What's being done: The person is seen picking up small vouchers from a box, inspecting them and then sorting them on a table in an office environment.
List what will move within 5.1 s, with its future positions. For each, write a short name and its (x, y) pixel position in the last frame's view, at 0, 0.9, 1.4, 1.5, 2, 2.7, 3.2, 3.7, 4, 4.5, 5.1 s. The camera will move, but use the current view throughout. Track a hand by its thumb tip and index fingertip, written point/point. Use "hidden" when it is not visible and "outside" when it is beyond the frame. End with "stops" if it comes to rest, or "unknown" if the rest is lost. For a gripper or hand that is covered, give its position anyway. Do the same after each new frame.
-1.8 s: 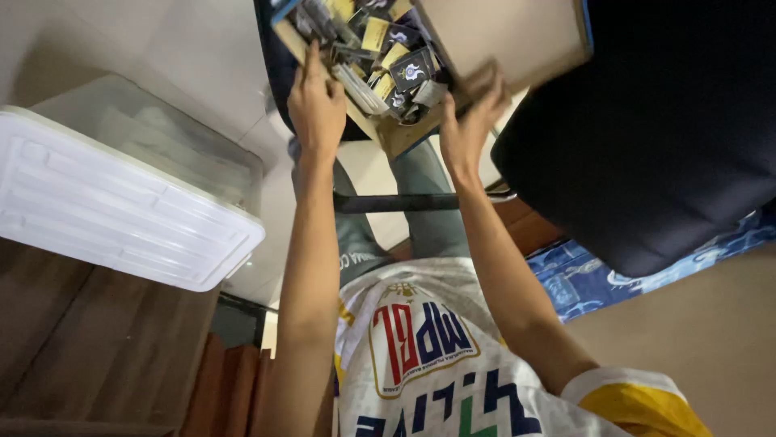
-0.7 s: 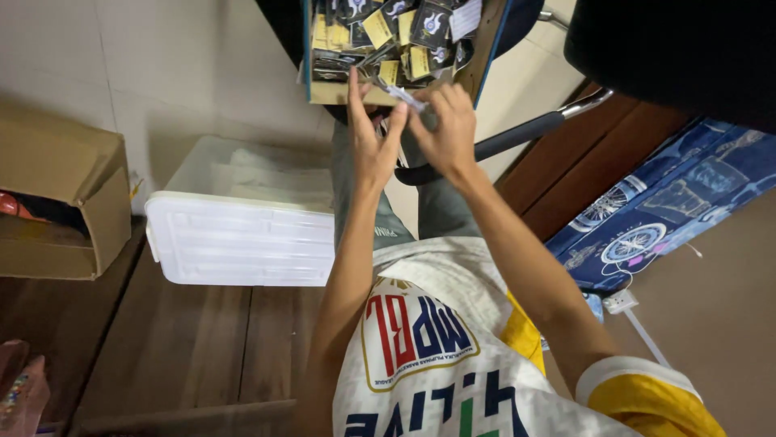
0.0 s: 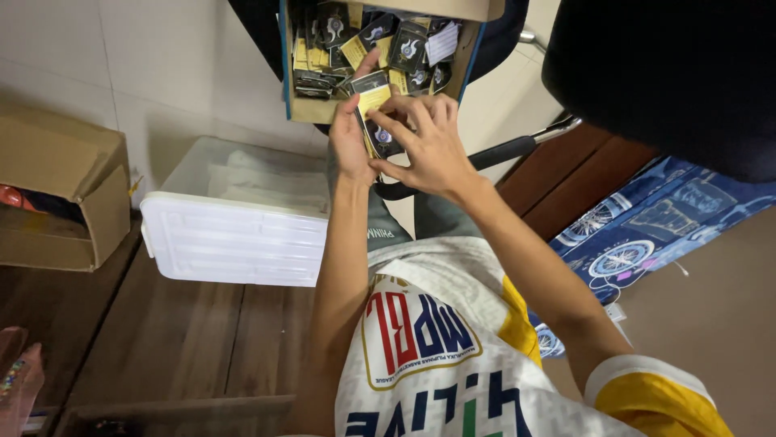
blue cardboard shoebox of vouchers: (378, 58) (378, 58) (378, 58) (378, 58) (378, 58) (378, 58) (378, 58) (378, 58) (378, 58) (378, 58) (417, 39)
small stack of black and gold vouchers: (378, 115) (424, 84) (428, 113) (434, 105) (515, 40) (488, 32) (459, 16) (456, 19) (464, 52) (451, 74) (480, 125)
left hand: (356, 96)/(374, 54) (412, 78)/(422, 53) (421, 112)/(433, 74) (428, 98)/(436, 64) (474, 53)/(474, 36) (433, 30)/(441, 9) (429, 18)/(419, 8) (436, 17)/(446, 2) (448, 40)/(467, 48) (431, 88)/(421, 50) (366, 97)/(355, 77)
right hand: (377, 164)/(374, 113) (412, 132)/(414, 18) (433, 114)/(422, 87) (436, 104)/(430, 76) (504, 67)/(507, 54) (485, 45)/(488, 47) (467, 40)/(472, 41) (501, 21)/(501, 12) (462, 57)/(457, 36) (468, 71)/(470, 27) (470, 63)/(496, 35)

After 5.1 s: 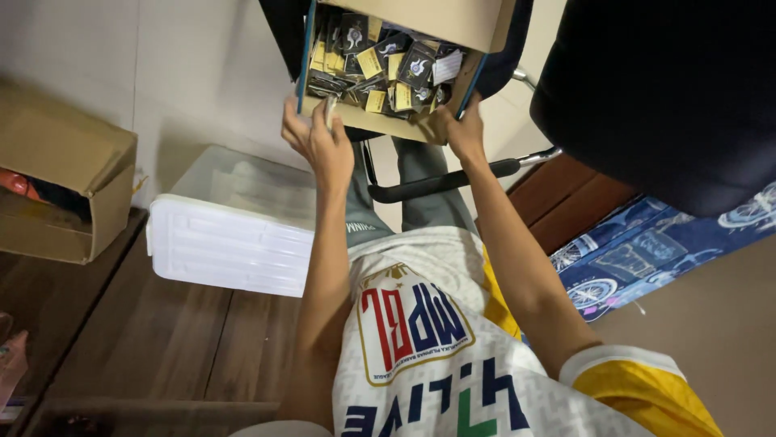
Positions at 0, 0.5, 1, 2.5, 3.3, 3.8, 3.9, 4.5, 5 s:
blue cardboard shoebox of vouchers: (388, 75) (361, 59) (316, 47) outside outside outside outside outside outside
small stack of black and gold vouchers: (330, 112) (337, 37) hidden hidden hidden hidden hidden hidden hidden
left hand: (337, 119)/(328, 99) (356, 64)/(350, 24) (283, 56)/(276, 28) outside outside outside outside outside outside
right hand: (444, 107)/(470, 86) (427, 114)/(441, 90) (414, 116)/(428, 91) outside outside outside outside outside outside

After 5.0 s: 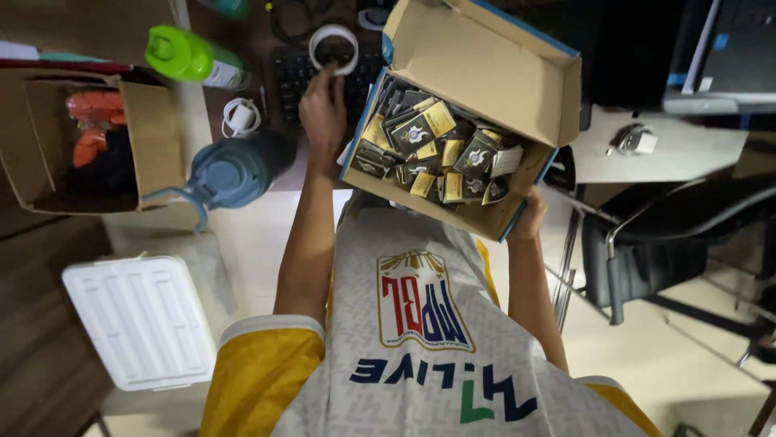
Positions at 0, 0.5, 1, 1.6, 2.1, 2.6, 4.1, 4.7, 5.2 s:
blue cardboard shoebox of vouchers: (446, 154) (434, 167) (415, 162) (395, 169) (384, 158) (350, 154) stops
roll of tape: (333, 50) (317, 47) stops
left hand: (338, 78)/(334, 64) (341, 114)/(366, 127) (333, 98)/(352, 97) (307, 110)/(320, 108) (305, 107)/(298, 98) (454, 167)/(449, 145) (644, 214)/(644, 208) (619, 196)/(626, 166) (607, 192)/(609, 163)
right hand: (526, 189)/(517, 166) (507, 191)/(505, 165) (488, 164)/(486, 141) (463, 152)/(465, 135) (454, 138)/(468, 125) (543, 182)/(554, 174) (613, 165)/(617, 144) (639, 158)/(645, 138) (648, 158)/(652, 140)

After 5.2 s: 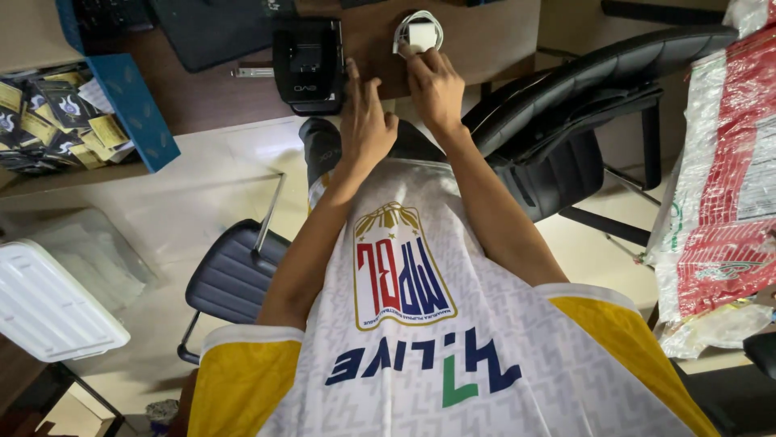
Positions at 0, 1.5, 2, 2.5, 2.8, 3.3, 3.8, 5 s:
small black label printer: (308, 66) (308, 66) (308, 66) (308, 66) (308, 66) (384, 58) (448, 69) (320, 69)
left hand: (391, 115)/(377, 80) (194, 145)/(166, 109) (67, 148)/(38, 118) (70, 121)/(47, 100) (188, 100)/(178, 70) (366, 95)/(352, 55) (431, 107)/(421, 57) (109, 113)/(50, 81)
right hand: (411, 68)/(400, 45) (199, 113)/(170, 82) (103, 133)/(70, 103) (87, 110)/(64, 84) (201, 74)/(182, 48) (418, 69)/(420, 52) (489, 71)/(496, 58) (111, 89)/(101, 91)

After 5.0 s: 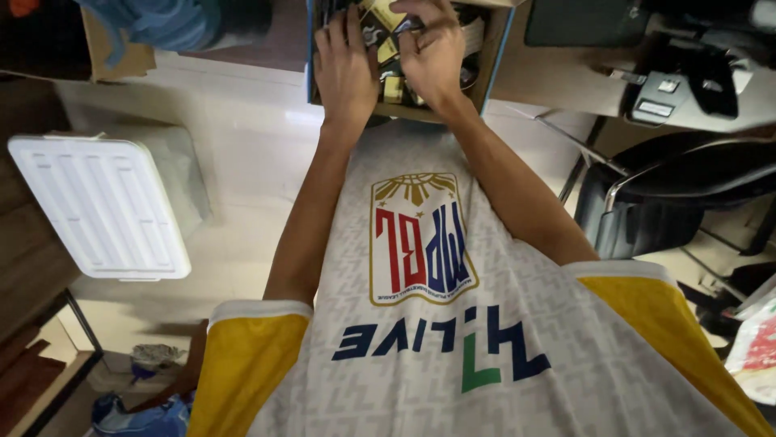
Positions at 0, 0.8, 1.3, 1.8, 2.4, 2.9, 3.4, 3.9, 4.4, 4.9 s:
thick stack of black and gold vouchers: (390, 27) (376, 19) (388, 8) outside outside outside outside (462, 2) outside outside
left hand: (371, 49)/(351, 7) (350, 53)/(355, 25) (384, 16)/outside outside outside outside outside outside outside outside
right hand: (410, 27)/(399, 26) (385, 11)/(408, 26) (400, 26)/(410, 1) outside outside outside outside (491, 25)/(508, 15) (491, 15)/outside (485, 28)/(493, 19)

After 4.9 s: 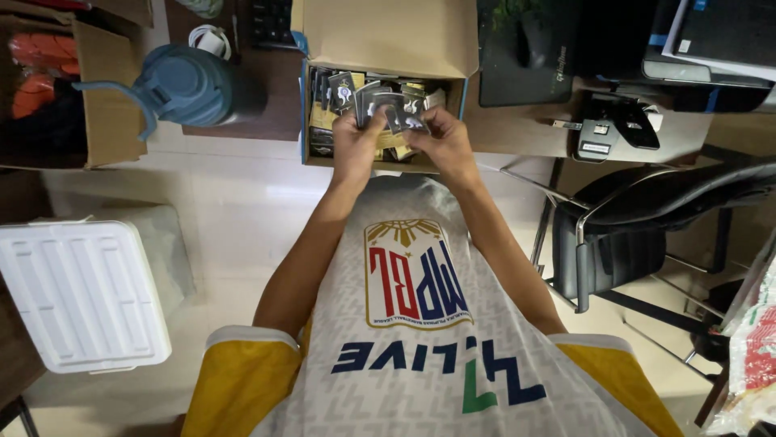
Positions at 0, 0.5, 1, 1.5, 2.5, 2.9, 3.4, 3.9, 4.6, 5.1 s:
thick stack of black and gold vouchers: (390, 113) (394, 108) (404, 107) (443, 114) (449, 135) (456, 133) stops
left hand: (382, 110)/(386, 110) (369, 105)/(369, 114) (377, 94)/(392, 94) (426, 94)/(442, 84) (426, 105)/(457, 103) (437, 101)/(464, 82) (445, 97)/(466, 77) (453, 100)/(465, 79) (457, 100)/(469, 87) (456, 105)/(464, 89)
right hand: (409, 134)/(415, 127) (409, 120)/(409, 108) (414, 120)/(411, 109) (436, 126)/(439, 98) (448, 172)/(451, 95) (453, 168)/(464, 90) (454, 168)/(466, 94) (456, 168)/(468, 90) (449, 170)/(480, 82) (444, 169)/(480, 87)

